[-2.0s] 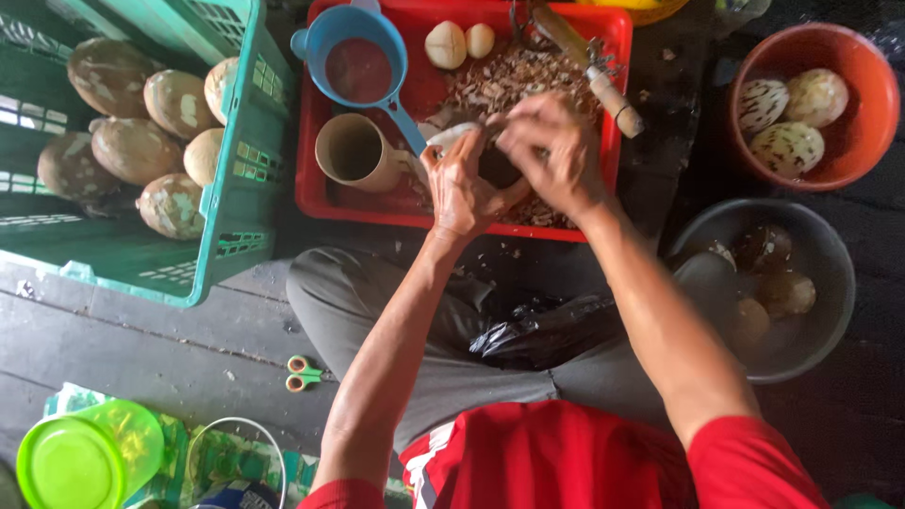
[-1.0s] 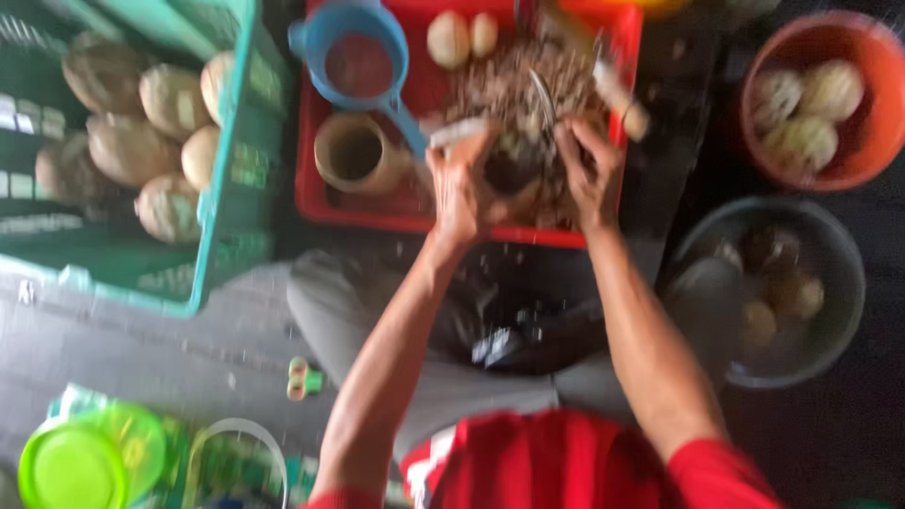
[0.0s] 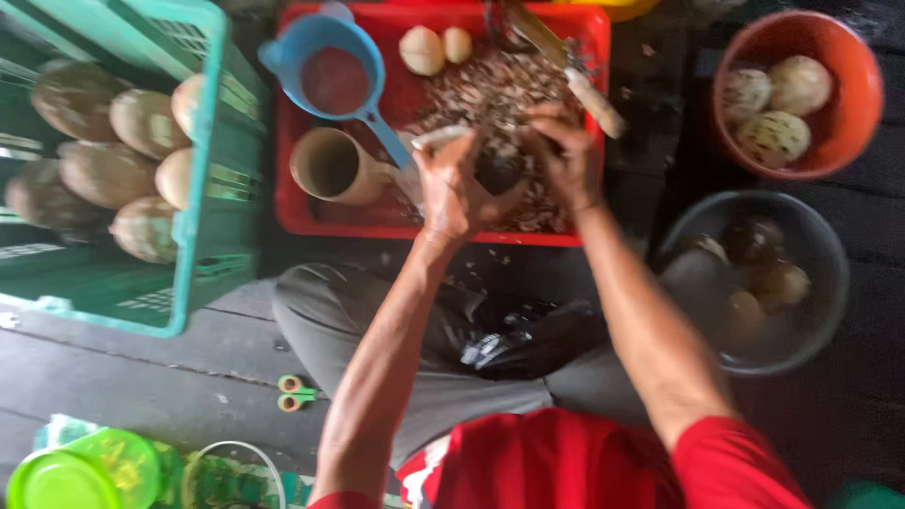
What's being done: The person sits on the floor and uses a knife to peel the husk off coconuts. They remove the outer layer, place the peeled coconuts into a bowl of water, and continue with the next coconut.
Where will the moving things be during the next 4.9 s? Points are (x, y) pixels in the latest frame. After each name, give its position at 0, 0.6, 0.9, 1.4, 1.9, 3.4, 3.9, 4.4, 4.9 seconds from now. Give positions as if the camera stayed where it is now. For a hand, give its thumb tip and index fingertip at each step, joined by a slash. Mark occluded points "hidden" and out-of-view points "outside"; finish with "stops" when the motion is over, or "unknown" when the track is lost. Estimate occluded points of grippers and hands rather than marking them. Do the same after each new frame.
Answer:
metal peeling knife: (520, 124) (542, 100) (573, 90) (474, 137) (495, 124) (492, 132) (484, 139) (506, 136) (486, 132)
brown-skinned piece of coconut flesh: (498, 158) (508, 165) (509, 153) (484, 181) (482, 177) (471, 170) (480, 176) (484, 149) (494, 163)
left hand: (517, 188)/(490, 126) (524, 200)/(500, 133) (518, 193)/(486, 130) (511, 186)/(509, 178) (502, 193)/(503, 188) (498, 196)/(500, 185) (505, 198)/(507, 190) (507, 182)/(508, 171) (513, 185)/(516, 173)
right hand: (519, 136)/(515, 130) (537, 137)/(531, 132) (554, 130)/(551, 121) (505, 152)/(507, 141) (508, 147)/(508, 138) (495, 154)/(493, 151) (490, 154)/(487, 143) (524, 150)/(517, 134) (524, 145)/(519, 130)

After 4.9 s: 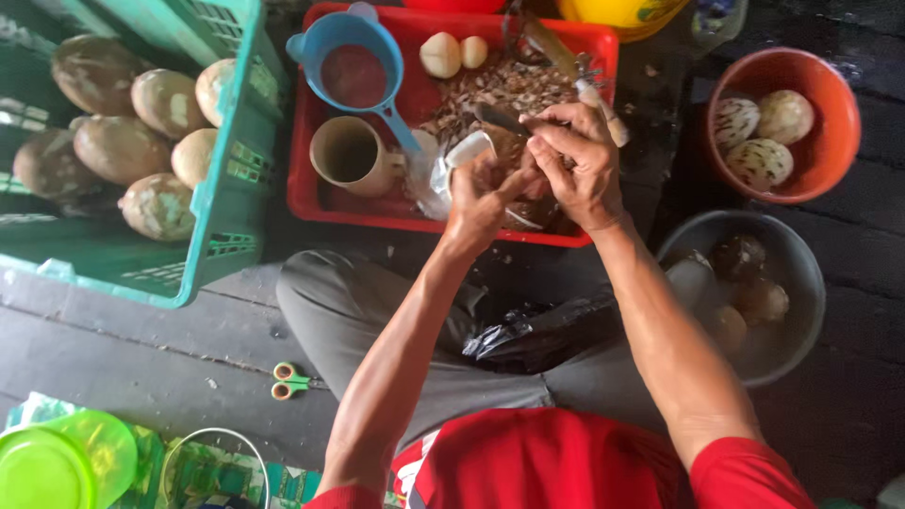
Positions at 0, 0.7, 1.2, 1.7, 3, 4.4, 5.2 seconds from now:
metal peeling knife: (506, 122) (506, 117) (465, 161) (446, 156) (490, 121) (465, 144) (505, 129)
brown-skinned piece of coconut flesh: (509, 156) (508, 147) (477, 187) (472, 181) (493, 167) (498, 175) (489, 164)
left hand: (526, 176)/(528, 166) (515, 174)/(518, 176) (497, 183)/(495, 194) (500, 173)/(496, 183) (504, 169)/(504, 170) (514, 182)/(516, 170) (507, 179)/(512, 168)
right hand: (542, 136)/(537, 122) (532, 153)/(531, 147) (494, 170)/(492, 159) (482, 155)/(476, 143) (506, 137)/(499, 128) (483, 159)/(476, 145) (521, 128)/(521, 128)

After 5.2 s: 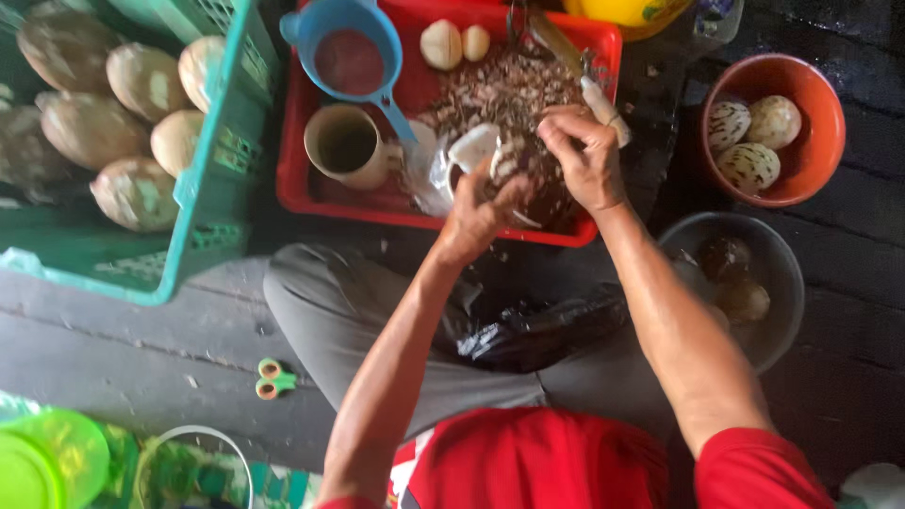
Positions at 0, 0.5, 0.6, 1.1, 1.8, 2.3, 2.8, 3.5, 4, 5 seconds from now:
metal peeling knife: (534, 127) (494, 158) (486, 164) (495, 148) (507, 125) (498, 134) (488, 144) (503, 132) (487, 167) (507, 155)
brown-skinned piece of coconut flesh: (515, 163) (526, 162) (508, 181) (519, 163) (514, 163) (547, 173) (518, 182) (518, 175) (507, 189) (534, 194)
left hand: (533, 178)/(537, 168) (530, 192)/(530, 194) (529, 191)/(529, 194) (533, 184)/(528, 194) (535, 181)/(534, 181) (548, 202)/(552, 201) (539, 198)/(538, 185) (539, 191)/(543, 169) (535, 198)/(535, 183) (550, 209)/(557, 195)
right hand: (552, 128)/(551, 127) (554, 155)/(548, 156) (528, 171)/(523, 163) (534, 151)/(527, 140) (536, 153)/(530, 137) (569, 147)/(561, 147) (509, 160)/(505, 150) (528, 149)/(527, 142) (532, 172)/(527, 163) (543, 163)/(538, 154)

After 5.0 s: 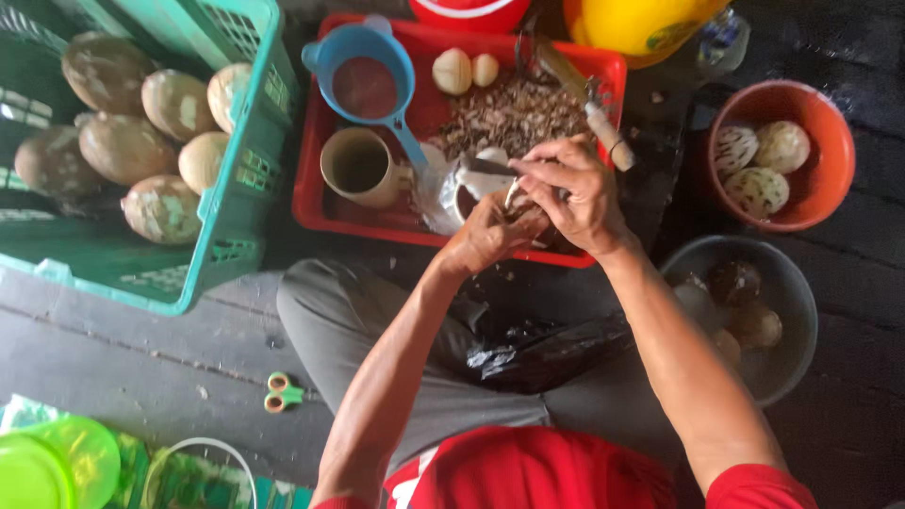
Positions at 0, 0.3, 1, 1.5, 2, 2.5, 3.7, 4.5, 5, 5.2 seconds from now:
metal peeling knife: (492, 168) (490, 167) (486, 165) (563, 144) (566, 159) (517, 166) (479, 165) (597, 129) (631, 150) (707, 152)
brown-skinned piece of coconut flesh: (520, 205) (532, 196) (514, 199) (507, 192) (501, 185) (483, 182) (496, 198) (536, 190) (561, 196) (623, 187)
left hand: (536, 219)/(543, 205) (541, 224)/(542, 214) (523, 227)/(532, 210) (515, 202)/(516, 190) (528, 204)/(516, 180) (496, 198)/(490, 172) (516, 201)/(507, 184) (532, 223)/(532, 185) (554, 224)/(545, 187) (510, 201)/(495, 168)
right hand: (528, 175)/(522, 166) (533, 160)/(530, 150) (510, 173)/(506, 164) (552, 186)/(548, 158) (550, 196)/(549, 182) (543, 185)/(532, 185) (504, 180)/(498, 169) (607, 153)/(593, 156) (608, 181)/(606, 173) (671, 185)/(689, 165)

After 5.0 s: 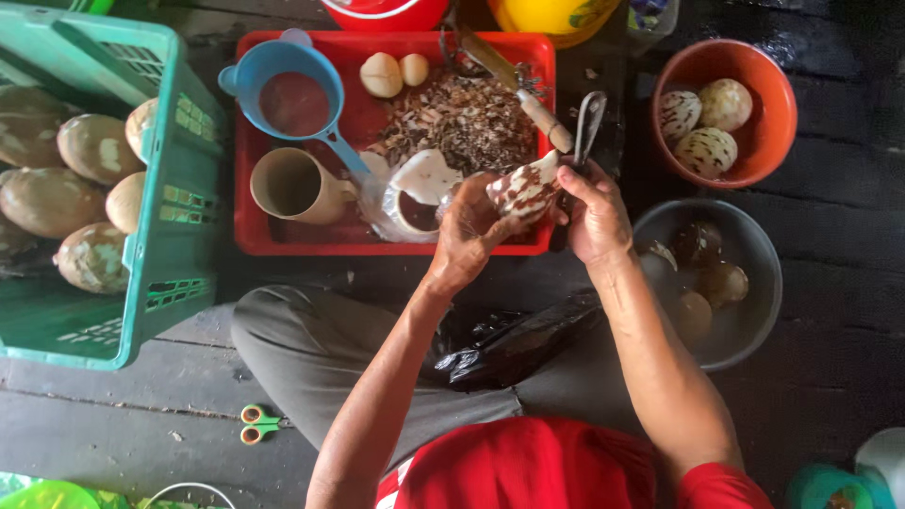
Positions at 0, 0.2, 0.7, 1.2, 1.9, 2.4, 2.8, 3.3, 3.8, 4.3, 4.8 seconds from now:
metal peeling knife: (585, 134) (667, 127) (766, 224) (752, 218) (758, 252) (687, 307) (690, 247) (674, 231) (678, 249) (684, 271) (709, 269)
brown-skinned piece of coconut flesh: (526, 187) (590, 170) (721, 246) (665, 222) (665, 222) (665, 222) (665, 222) (665, 222) hidden hidden hidden
whole glossy brown coconut: (697, 243) (697, 243) (697, 243) (697, 243) (697, 243) (697, 243) (697, 243) (698, 214) (723, 209) (786, 205) (799, 215)
left hand: (516, 219)/(504, 180) (469, 200)/(449, 168) (457, 199)/(403, 141) (413, 193)/(375, 153) (402, 240)/(378, 215) (389, 271)/(372, 247) (367, 283)/(350, 266) (352, 303)/(340, 288) (354, 306)/(339, 291) (362, 307)/(339, 283) (382, 309)/(357, 285)
right hand: (565, 169)/(563, 160) (635, 165)/(651, 141) (742, 234)/(752, 237) (730, 231)/(745, 231) (739, 252)/(742, 253) (667, 308)/(674, 307) (670, 250)/(690, 254) (645, 229)/(683, 232) (709, 238)/(692, 237) (773, 259)/(721, 223) (809, 268)/(767, 227)

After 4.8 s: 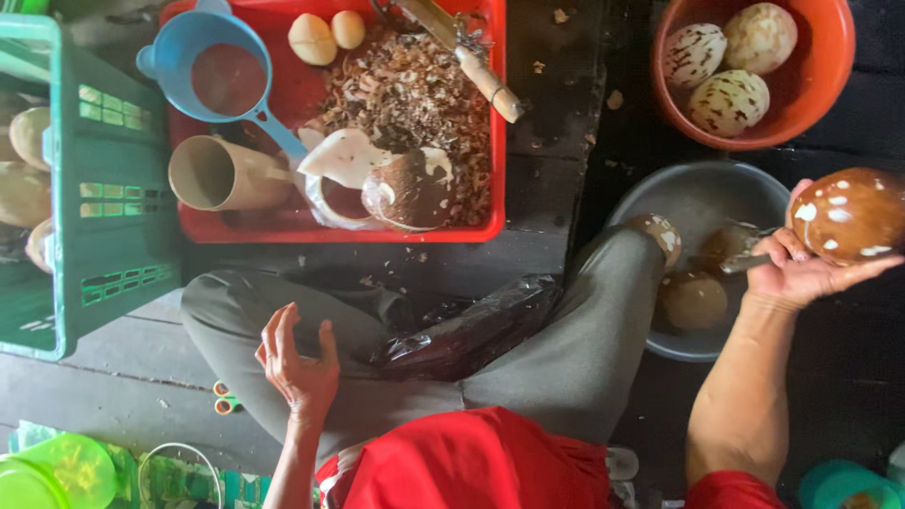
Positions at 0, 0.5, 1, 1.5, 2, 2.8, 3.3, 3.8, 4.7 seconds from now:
metal peeling knife: (747, 260) (771, 252) outside hidden hidden hidden (852, 212) (452, 192) (517, 46)
whole glossy brown coconut: (851, 216) (864, 230) (904, 262) outside (891, 295) (894, 232) (737, 1) (224, 72) (182, 199)
broken brown coconut half: (409, 189) (409, 189) (409, 189) (409, 189) (409, 189) (409, 189) (409, 189) (409, 189) (469, 96)
left hand: (326, 326)/(293, 306) (426, 304)/(415, 275) outside/(824, 205) (895, 330)/outside (871, 308)/outside outside (824, 48)/outside (324, 48)/(223, 7) (310, 185)/(241, 141)
right hand: (890, 267)/(839, 206) (897, 278)/(879, 240) (863, 303)/(897, 272) outside/(875, 218) outside/(884, 228) (896, 234)/(876, 214) (829, 180)/(813, 168) (427, 224)/(410, 169) (486, 99)/(498, 78)

